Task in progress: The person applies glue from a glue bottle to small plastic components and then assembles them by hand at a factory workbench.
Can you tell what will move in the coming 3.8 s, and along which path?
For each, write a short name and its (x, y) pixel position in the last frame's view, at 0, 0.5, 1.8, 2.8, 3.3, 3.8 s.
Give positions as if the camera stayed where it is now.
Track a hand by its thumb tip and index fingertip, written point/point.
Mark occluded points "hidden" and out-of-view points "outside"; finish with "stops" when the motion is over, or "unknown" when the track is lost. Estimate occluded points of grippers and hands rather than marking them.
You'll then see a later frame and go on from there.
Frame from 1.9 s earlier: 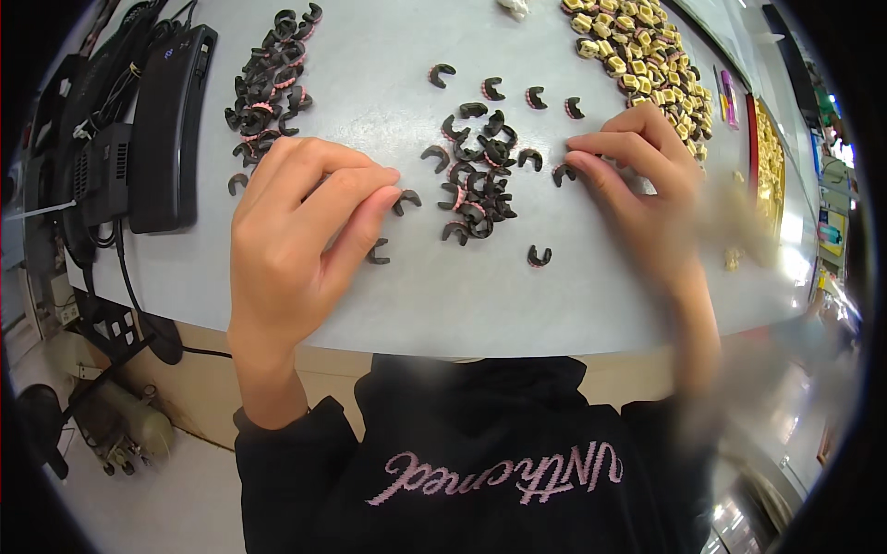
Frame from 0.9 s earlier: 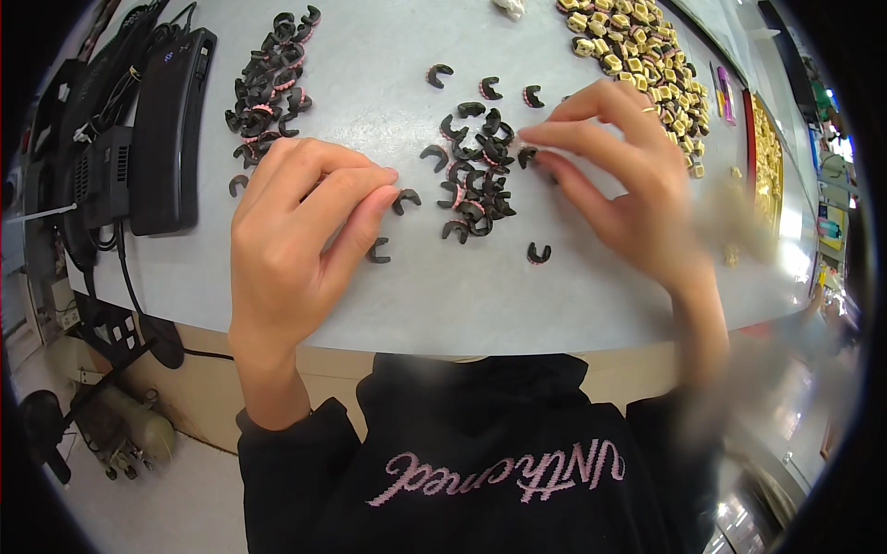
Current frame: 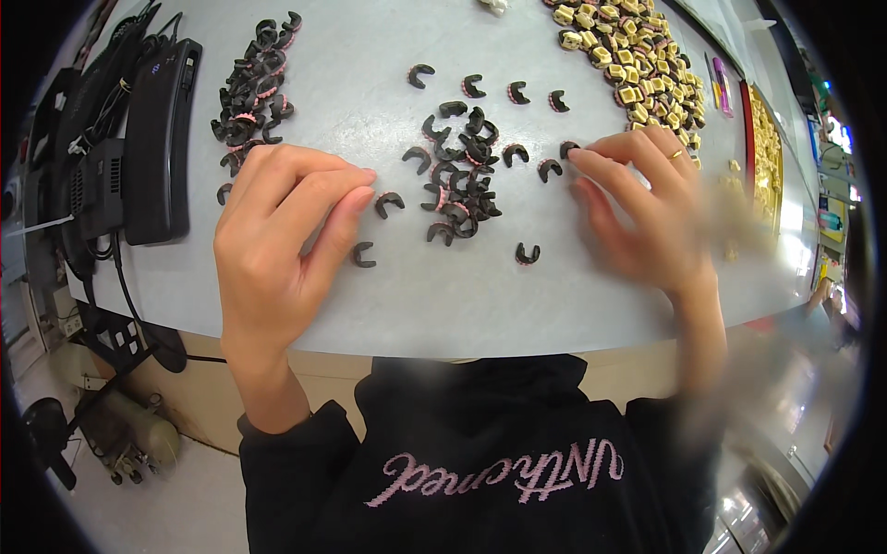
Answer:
black U-shaped plastic piece: (452, 108) hidden (442, 45) stops
left hand: (362, 192)/(360, 181) (348, 161)/(358, 145) (400, 132)/(388, 118) (384, 132)/(405, 117) (424, 165)/(437, 138) (412, 151)/(417, 124)
right hand: (593, 182)/(588, 162) (475, 106)/(456, 89) (480, 41)/(480, 30) (473, 122)/(481, 114) (519, 140)/(506, 127) (509, 147)/(521, 130)

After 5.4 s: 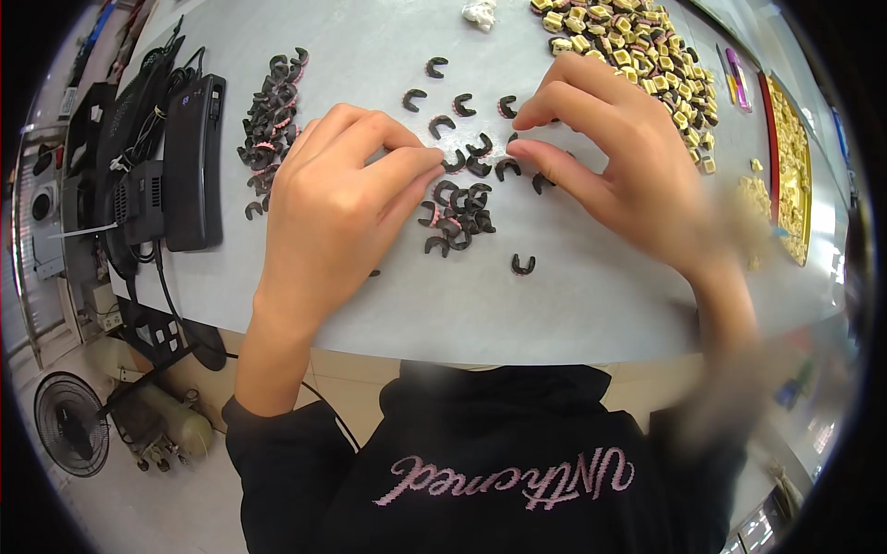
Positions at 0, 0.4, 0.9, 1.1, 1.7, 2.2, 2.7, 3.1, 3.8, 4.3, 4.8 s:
black U-shaped plastic piece: hidden hidden hidden hidden hidden hidden (469, 258) (467, 278) stops
black U-shaped plastic piece: hidden hidden hidden hidden hidden hidden hidden hidden (501, 228) (502, 252) (502, 252)
black U-shaped plastic piece: (437, 245) (437, 245) (437, 245) (437, 245) (437, 245) (444, 241) (457, 261) (450, 260) hidden hidden hidden
left hand: (421, 173)/(425, 159) (416, 156)/(421, 136) (417, 189)/(441, 167) (416, 204)/(433, 172) (404, 192)/(417, 167) (415, 271)/(433, 244) (438, 289)/(439, 269) (444, 292)/(433, 269) (438, 284)/(432, 266) (440, 251)/(441, 227) (449, 252)/(437, 224)
right hand: (533, 151)/(548, 134) (501, 175)/(505, 158) (522, 183)/(500, 165) (538, 193)/(512, 176) (545, 236)/(525, 222) (550, 259)/(505, 248) (501, 276)/(490, 267) (502, 280)/(494, 255) (543, 243)/(507, 230) (536, 256)/(509, 246) (536, 251)/(512, 243)

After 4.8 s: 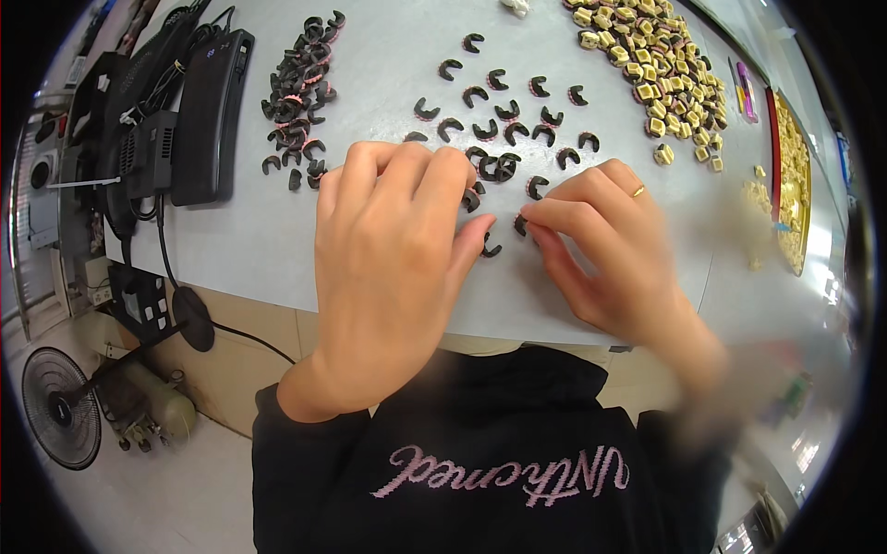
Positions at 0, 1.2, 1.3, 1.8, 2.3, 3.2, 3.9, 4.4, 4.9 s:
black U-shaped plastic piece: (471, 199) (454, 200) (446, 204) (438, 209) stops
left hand: (468, 222)/(462, 189) (440, 215)/(427, 184) (434, 221)/(419, 189) (443, 219)/(430, 210) (437, 186)/(409, 182) (415, 201)/(408, 197) stops
right hand: (552, 228)/(533, 214) (519, 210)/(508, 195) (528, 213)/(526, 202) (595, 225)/(587, 207) (608, 219)/(598, 199) (615, 231)/(605, 200) (542, 190)/(527, 152) (631, 199)/(639, 170) (543, 186)/(523, 170)

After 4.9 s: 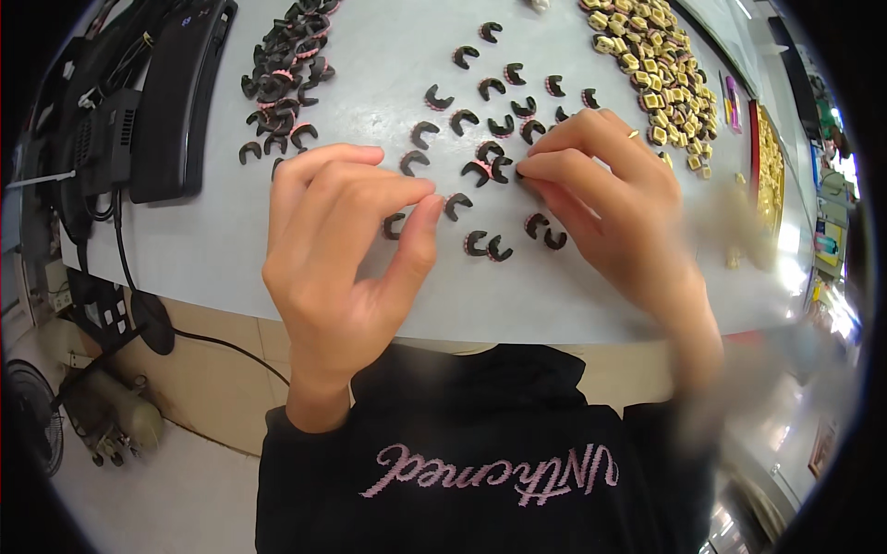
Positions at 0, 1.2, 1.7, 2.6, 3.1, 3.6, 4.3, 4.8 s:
black U-shaped plastic piece: (475, 173) hidden (431, 191) (420, 182) (415, 177) stops
left hand: (418, 199)/(416, 195) (451, 178)/(455, 166) (412, 199)/(430, 168) (425, 173)/(456, 153) (358, 184)/(363, 171) (365, 184)/(369, 171) stops
right hand: (545, 185)/(532, 169) (562, 167)/(548, 153) (567, 166)/(555, 153) (501, 220)/(515, 193) (493, 188)/(501, 168) (519, 177)/(528, 158) (528, 136)/(524, 119) (550, 105)/(564, 100)

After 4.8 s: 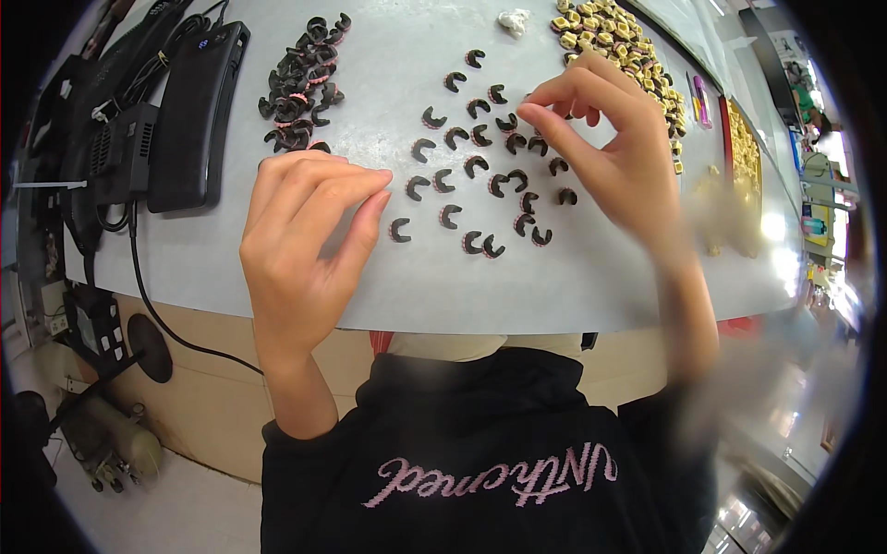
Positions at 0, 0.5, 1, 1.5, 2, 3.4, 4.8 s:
translucent glue bottle with blue needle tip: hidden (698, 211) (698, 211) (698, 211) (696, 210) (812, 199) (638, 202)
black U-shaped plastic piece: (541, 237) (541, 237) (541, 237) (541, 237) (524, 228) (545, 247) (542, 258)
left hand: (371, 196)/(380, 180) (361, 183)/(373, 170) (497, 179)/(506, 174) (521, 179)/(522, 166) (498, 254)/(518, 241) (527, 277)/(531, 270) (534, 273)/(529, 272)
right hand: (531, 119)/(542, 114) (741, 262)/(757, 247) (736, 269)/(742, 261) (715, 246)/(728, 235) (684, 212)/(707, 192) (818, 203)/(793, 158) (659, 208)/(627, 178)

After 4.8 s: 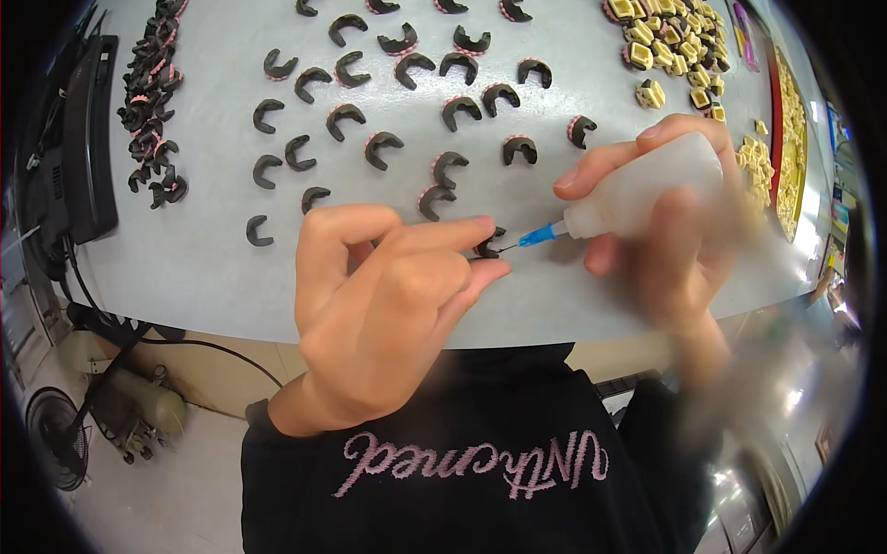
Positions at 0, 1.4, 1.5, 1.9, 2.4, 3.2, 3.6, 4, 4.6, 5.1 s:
translucent glue bottle with blue needle tip: (646, 188) (646, 186) (645, 186) (689, 157) (664, 133) (669, 142) (667, 144) (721, 137) (717, 131) (723, 138)
right hand: (688, 194)/(636, 124) (685, 196)/(643, 118) (685, 195)/(642, 118) (755, 168)/(675, 87) (732, 144)/(659, 78) (730, 145)/(667, 85) (725, 147)/(664, 94) (774, 138)/(716, 96) (761, 121)/(699, 85) (769, 127)/(710, 91)

